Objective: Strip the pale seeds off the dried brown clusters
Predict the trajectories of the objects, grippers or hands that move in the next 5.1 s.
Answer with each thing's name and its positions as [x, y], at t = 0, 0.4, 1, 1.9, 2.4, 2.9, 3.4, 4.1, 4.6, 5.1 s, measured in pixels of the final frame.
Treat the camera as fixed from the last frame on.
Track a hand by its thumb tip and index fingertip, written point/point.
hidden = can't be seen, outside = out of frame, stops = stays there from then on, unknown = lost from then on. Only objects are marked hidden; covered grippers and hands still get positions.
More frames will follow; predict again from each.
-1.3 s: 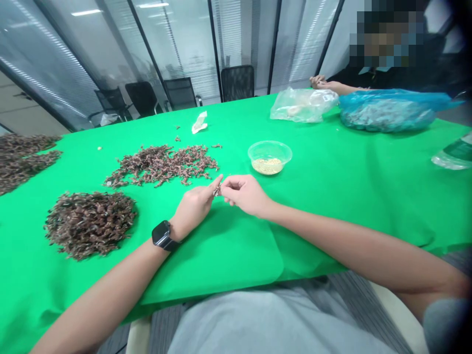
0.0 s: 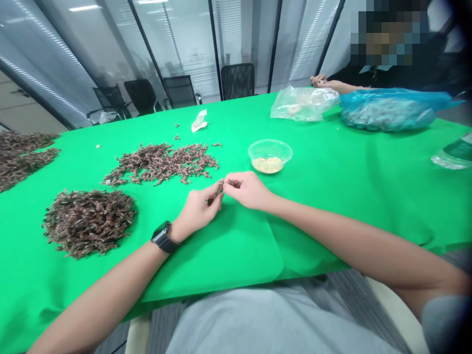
small dried brown cluster: [221, 187] [221, 187] [222, 188] [223, 185] [222, 184] [223, 184] [222, 185] [211, 179] [88, 182] [16, 223]
left hand: [223, 196]/[227, 195] [226, 197]/[229, 194] [226, 196]/[229, 192] [228, 192]/[230, 183] [227, 190]/[229, 182] [228, 191]/[232, 184] [227, 193]/[230, 183] [204, 185]/[211, 172] [84, 185]/[88, 179] [4, 229]/[6, 225]

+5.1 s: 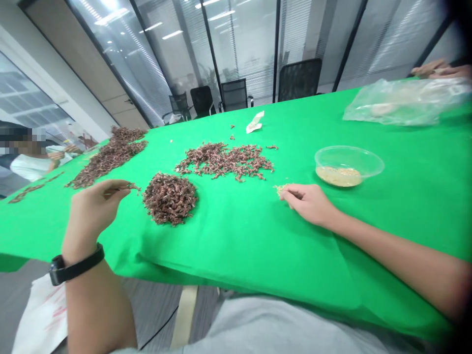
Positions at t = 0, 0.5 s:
left hand: [131, 190]/[131, 187] [132, 195]/[137, 197]

